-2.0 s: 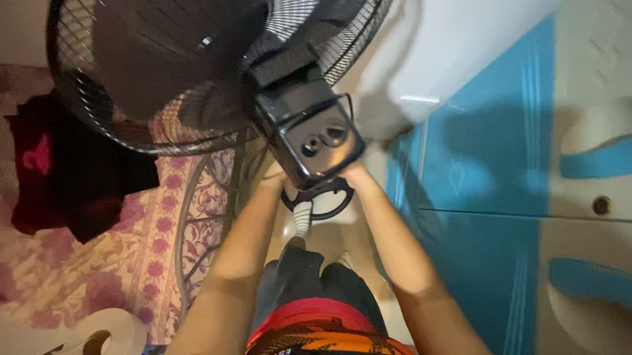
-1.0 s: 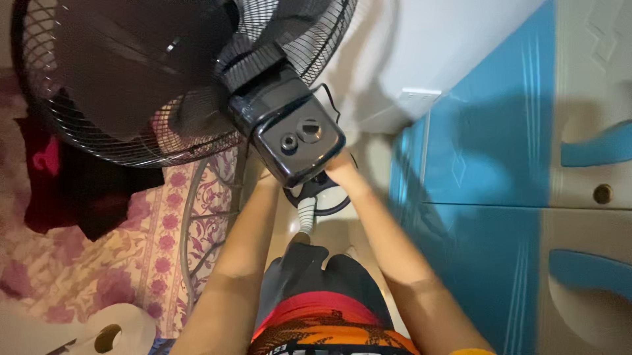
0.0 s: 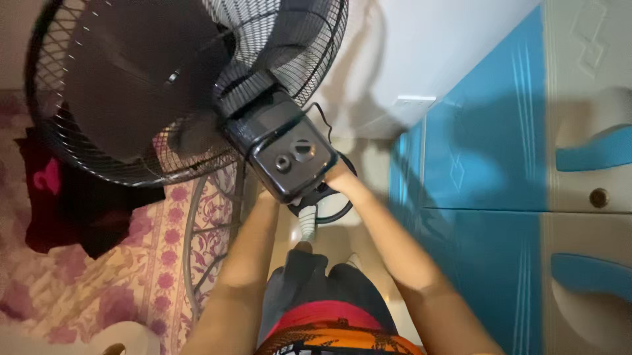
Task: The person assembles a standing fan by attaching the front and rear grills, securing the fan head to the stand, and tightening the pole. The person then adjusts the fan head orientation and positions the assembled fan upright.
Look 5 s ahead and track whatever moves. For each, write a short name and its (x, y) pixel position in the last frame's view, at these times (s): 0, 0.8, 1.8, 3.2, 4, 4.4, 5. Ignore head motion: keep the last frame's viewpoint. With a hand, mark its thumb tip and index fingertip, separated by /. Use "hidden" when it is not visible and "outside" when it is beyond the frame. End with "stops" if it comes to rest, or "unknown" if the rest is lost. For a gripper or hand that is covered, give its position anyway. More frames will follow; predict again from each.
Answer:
black standing fan: (242, 99) (263, 105) (249, 93) (262, 138) (268, 114) (268, 86) (263, 17)
right hand: (315, 169)/(310, 156) (298, 153)/(301, 142) (277, 196)/(303, 117) (331, 170)/(286, 93) (340, 173)/(344, 153) (326, 150)/(324, 142) (313, 104)/(308, 107)

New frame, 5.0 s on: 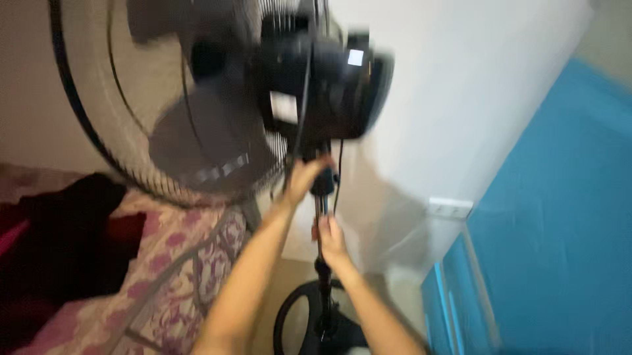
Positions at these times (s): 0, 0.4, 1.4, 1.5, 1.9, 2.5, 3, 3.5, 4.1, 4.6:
black standing fan: (286, 118) (298, 141) (307, 155) (304, 154) (313, 173) (316, 170) (322, 176) (322, 181) stops
left hand: (333, 156)/(334, 149) (330, 165)/(329, 162) (333, 182)/(334, 175) (338, 170)/(334, 170) (338, 174)/(335, 176) (337, 182)/(335, 183) (344, 182)/(344, 182) (347, 184)/(345, 183) (346, 183)/(343, 184) (345, 179)/(343, 180)
right hand: (323, 216)/(317, 222) (315, 214)/(314, 218) (321, 224)/(315, 231) (320, 222)/(314, 228) (320, 223)/(313, 229) (320, 229)/(312, 233) (340, 202)/(336, 212) (338, 215)/(344, 205) (344, 215)/(346, 201) (342, 219)/(349, 199)

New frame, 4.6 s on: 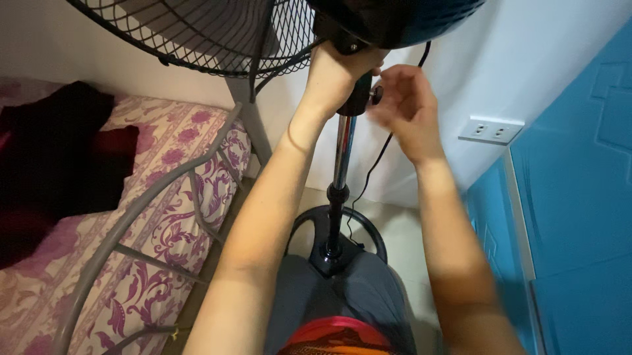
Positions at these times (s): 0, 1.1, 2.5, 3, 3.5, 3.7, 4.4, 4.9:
black standing fan: (341, 54) (333, 22) (333, 38) (336, 40) (329, 43) (333, 40) (326, 44) (325, 64)
left hand: (383, 48)/(379, 53) (389, 48)/(382, 49) (375, 69)/(371, 59) (374, 74)/(372, 67) (370, 69)/(367, 57) (373, 69)/(369, 55) (365, 88)/(360, 80) (362, 91)/(363, 95)
right hand: (375, 114)/(388, 82) (379, 91)/(372, 113) (374, 103)/(373, 110) (377, 102)/(374, 111) (355, 133)/(358, 111) (321, 146)/(330, 155) (323, 152)/(330, 162) (359, 154)/(370, 127)

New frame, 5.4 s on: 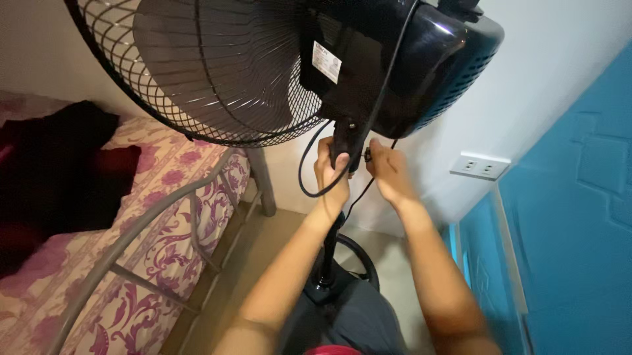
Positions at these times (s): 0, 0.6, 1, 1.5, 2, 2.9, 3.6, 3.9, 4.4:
black standing fan: (326, 104) (329, 82) (325, 78) (326, 90) (332, 109) (335, 110) (330, 105) (331, 99) (338, 95)
left hand: (346, 151)/(342, 140) (345, 157)/(353, 161) (340, 153)/(351, 161) (340, 159)/(357, 163) (349, 169)/(358, 169) (341, 164)/(353, 154) (335, 128)/(347, 123) (339, 121)/(355, 121) (349, 129)/(350, 116)
right hand: (375, 148)/(376, 168) (373, 157)/(375, 143) (369, 143)/(368, 138) (365, 139)/(369, 146) (374, 144)/(374, 155) (377, 139)/(372, 146) (377, 137)/(371, 151) (369, 140)/(369, 138) (377, 132)/(371, 143)

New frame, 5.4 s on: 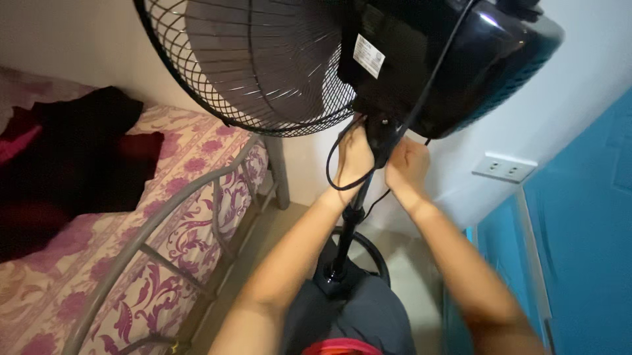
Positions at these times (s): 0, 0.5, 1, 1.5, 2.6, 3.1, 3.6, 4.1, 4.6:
black standing fan: (360, 99) (360, 94) (371, 115) (358, 78) (373, 133) (353, 92) (339, 84) (321, 69) (365, 131)
left hand: (361, 129)/(364, 115) (390, 136)/(376, 112) (302, 139)/(328, 133) (235, 69)/(268, 65) (166, 97)/(205, 104) outside outside outside (157, 138)/(151, 160)
right hand: (398, 135)/(390, 148) (402, 143)/(380, 126) (397, 136)/(370, 126) (393, 134)/(372, 125) outside/(551, 149) unknown

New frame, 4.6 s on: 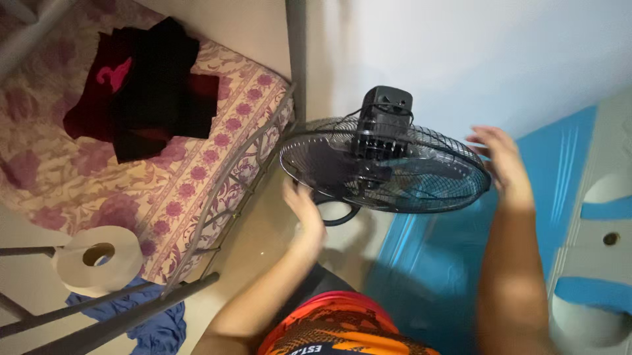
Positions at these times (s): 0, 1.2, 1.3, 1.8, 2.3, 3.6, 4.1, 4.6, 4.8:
black standing fan: (375, 163) (336, 135) (326, 132) (301, 116) (309, 112) (326, 95) stops
left hand: (303, 184)/(289, 177) (282, 116)/(310, 126) (275, 103)/(306, 112) (263, 73)/(290, 88) (245, 102)/(260, 107) (324, 193)/(328, 182) (380, 113)/(378, 107) (370, 198)/(382, 185) (367, 155)/(366, 164)
right hand: (478, 135)/(472, 131) (405, 125)/(394, 127) (396, 126)/(387, 126) (371, 125)/(367, 121) (377, 124)/(380, 129) (343, 154)/(340, 156) (363, 155)/(363, 134) (387, 182)/(388, 183) (392, 153)/(392, 144)

